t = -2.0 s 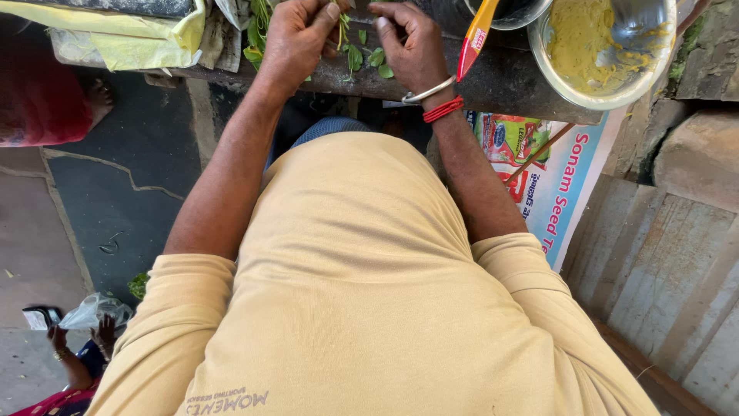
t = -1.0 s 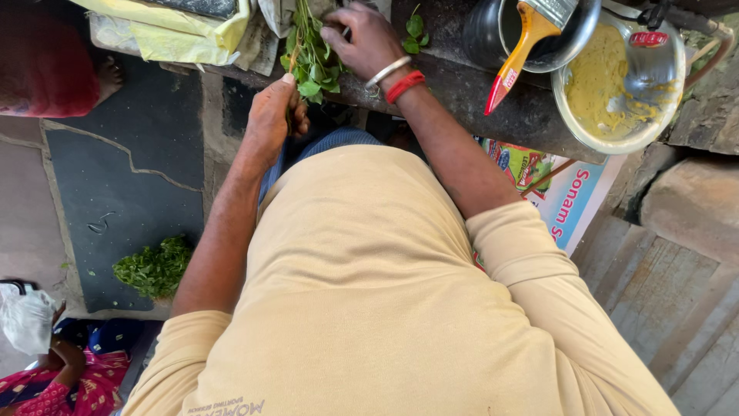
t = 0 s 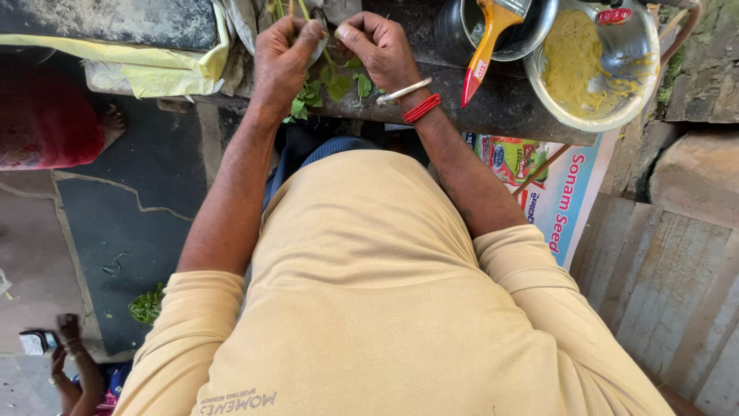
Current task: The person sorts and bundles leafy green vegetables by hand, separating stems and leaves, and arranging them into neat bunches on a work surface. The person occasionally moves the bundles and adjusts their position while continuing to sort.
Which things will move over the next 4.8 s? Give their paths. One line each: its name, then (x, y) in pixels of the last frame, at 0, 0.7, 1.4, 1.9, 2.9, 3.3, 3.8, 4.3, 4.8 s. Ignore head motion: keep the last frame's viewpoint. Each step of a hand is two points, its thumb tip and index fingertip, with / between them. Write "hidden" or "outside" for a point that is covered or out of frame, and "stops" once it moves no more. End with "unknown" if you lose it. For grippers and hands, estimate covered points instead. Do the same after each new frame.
bundle of thin green stems with roots: (300, 17) (309, 28) (301, 22) (292, 17) (248, 43) (221, 35) (264, 4) outside outside
left hand: (315, 22)/(319, 33) (308, 18)/(319, 28) outside/(282, 33) outside/(277, 16) (231, 6)/(242, 28) (230, 45)/(232, 41) (278, 15)/(286, 17) outside outside/(281, 3)
right hand: (344, 31)/(338, 35) (343, 69)/(343, 52) (327, 60)/(338, 51) (389, 52)/(379, 37) (383, 70)/(378, 55) (307, 72)/(317, 65) (305, 61)/(303, 59) (340, 85)/(340, 84) (318, 63)/(314, 70)

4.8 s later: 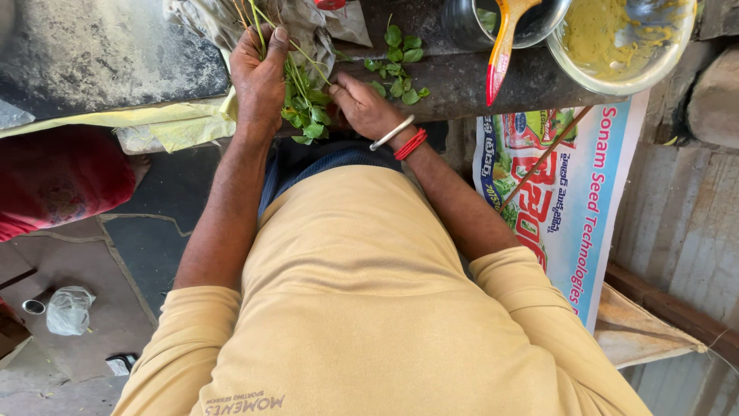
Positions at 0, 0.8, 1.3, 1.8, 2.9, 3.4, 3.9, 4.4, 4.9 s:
bundle of thin green stems with roots: (261, 35) (227, 37) (247, 56) (261, 57) (260, 44) (263, 42) (268, 47) (267, 45) (275, 39)
left hand: (283, 35)/(286, 38) (249, 34)/(258, 47) (264, 64)/(270, 76) (279, 64)/(287, 74) (283, 44)/(291, 48) (295, 48)/(301, 53) (301, 53)/(306, 51) (294, 46)/(301, 47) (303, 43)/(311, 54)
right hand: (332, 89)/(328, 94) (330, 81)/(331, 65) (296, 83)/(298, 71) (312, 72)/(318, 53) (315, 99)/(316, 99) (367, 80)/(373, 52) (334, 86)/(317, 86) (335, 89)/(323, 93) (359, 95)/(353, 107)

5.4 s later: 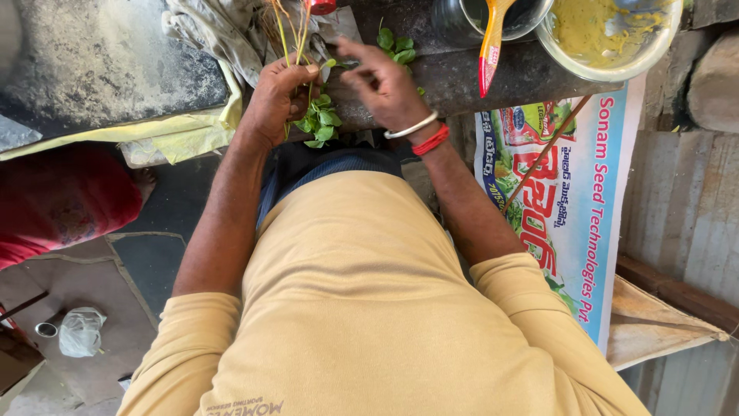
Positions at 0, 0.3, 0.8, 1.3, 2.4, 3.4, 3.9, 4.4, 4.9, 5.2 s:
bundle of thin green stems with roots: (293, 52) (266, 50) (243, 84) (241, 70) (240, 62) (285, 44) (306, 44) (272, 33) (295, 43) (256, 37)
left hand: (309, 69)/(314, 79) (282, 63)/(292, 75) (256, 96)/(251, 92) (262, 75)/(270, 73) (277, 57)/(276, 71) (320, 47)/(319, 58) (333, 50)/(326, 67) (299, 32)/(298, 49) (324, 46)/(322, 55) (278, 24)/(282, 48)
right hand: (349, 76)/(343, 52) (356, 77)/(350, 70) (373, 70)/(379, 66) (317, 91)/(321, 91) (354, 68)/(343, 57) (390, 70)/(391, 55) (350, 75)/(355, 77) (390, 65)/(396, 56) (355, 82)/(353, 96) (372, 89)/(370, 89)

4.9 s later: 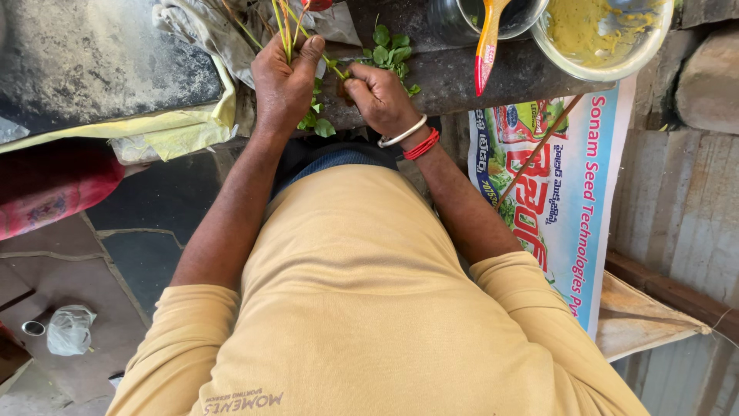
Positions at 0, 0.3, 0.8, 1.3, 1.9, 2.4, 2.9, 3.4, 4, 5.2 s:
bundle of thin green stems with roots: (289, 39) (248, 33) (213, 67) (252, 70) (267, 50) (275, 50) (265, 45) (282, 47) (281, 51) (271, 67)
left hand: (317, 43)/(315, 51) (271, 19)/(275, 44) (226, 73)/(237, 71) (281, 70)/(285, 61) (286, 46)/(296, 53) (296, 46)/(305, 51) (285, 38)/(294, 42) (305, 46)/(309, 52) (306, 49)/(309, 58) (304, 64)/(306, 65)
right hand: (350, 80)/(347, 94) (366, 86)/(364, 86) (311, 96)/(317, 83) (299, 86)/(297, 77) (329, 84)/(332, 93) (340, 79)/(329, 90) (363, 84)/(360, 73) (379, 64)/(375, 43) (331, 99)/(330, 90) (321, 98)/(319, 69)

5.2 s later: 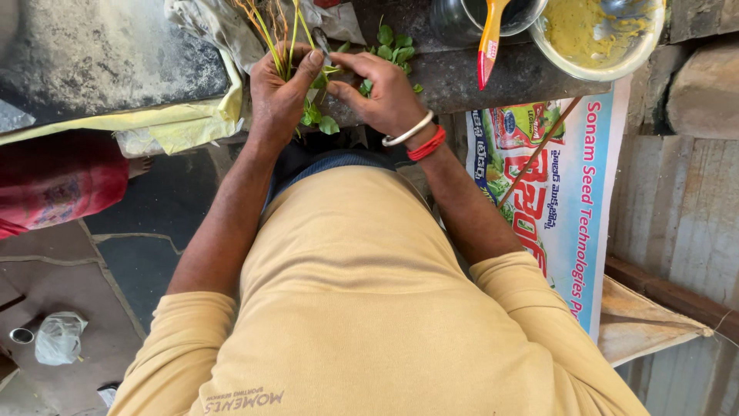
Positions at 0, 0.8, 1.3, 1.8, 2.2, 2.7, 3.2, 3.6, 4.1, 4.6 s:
bundle of thin green stems with roots: (284, 52) (225, 72) (228, 63) (267, 49) (256, 39) (237, 26) (267, 32) (226, 32) (261, 37) (273, 40)
bunch of leafy green sprigs: (316, 109) (316, 109) (306, 91) hidden hidden hidden hidden hidden hidden hidden
left hand: (317, 51)/(318, 54) (223, 63)/(235, 65) (258, 63)/(264, 60) (303, 64)/(307, 68) (289, 41)/(294, 50) (269, 21)/(272, 30) (299, 33)/(297, 41) (254, 23)/(262, 31) (291, 30)/(295, 36) (295, 33)/(299, 40)
right hand: (332, 84)/(331, 56) (371, 67)/(382, 69) (311, 88)/(317, 92) (331, 75)/(314, 77) (328, 72)/(326, 67) (385, 58)/(385, 52) (333, 77)/(327, 69) (363, 70)/(366, 61) (336, 77)/(324, 78) (346, 77)/(337, 82)

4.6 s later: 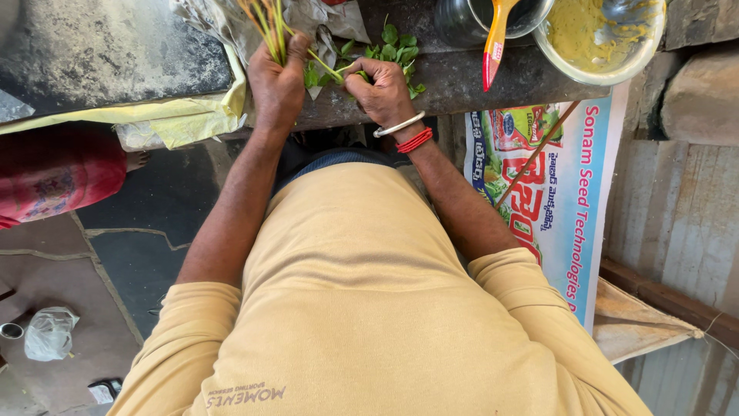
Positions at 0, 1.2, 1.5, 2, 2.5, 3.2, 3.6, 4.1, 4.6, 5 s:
bundle of thin green stems with roots: (277, 42) (236, 50) (262, 41) (237, 24) (251, 31) (260, 37) (261, 36) (276, 40) (275, 38) (245, 32)
left hand: (299, 35)/(303, 42) (276, 58)/(274, 51) (300, 53)/(303, 53) (267, 21)/(280, 36) (291, 29)/(293, 32) (301, 45)/(302, 45) (304, 42)/(303, 36) (317, 46)/(315, 41) (323, 48)/(321, 39) (266, 42)/(278, 34)
right hand: (349, 79)/(340, 84) (302, 69)/(303, 62) (316, 74)/(309, 81) (340, 66)/(339, 67) (328, 71)/(321, 59) (335, 69)/(331, 69) (356, 66)/(336, 68) (342, 68)/(333, 80) (332, 69)/(320, 68) (393, 57)/(385, 55)

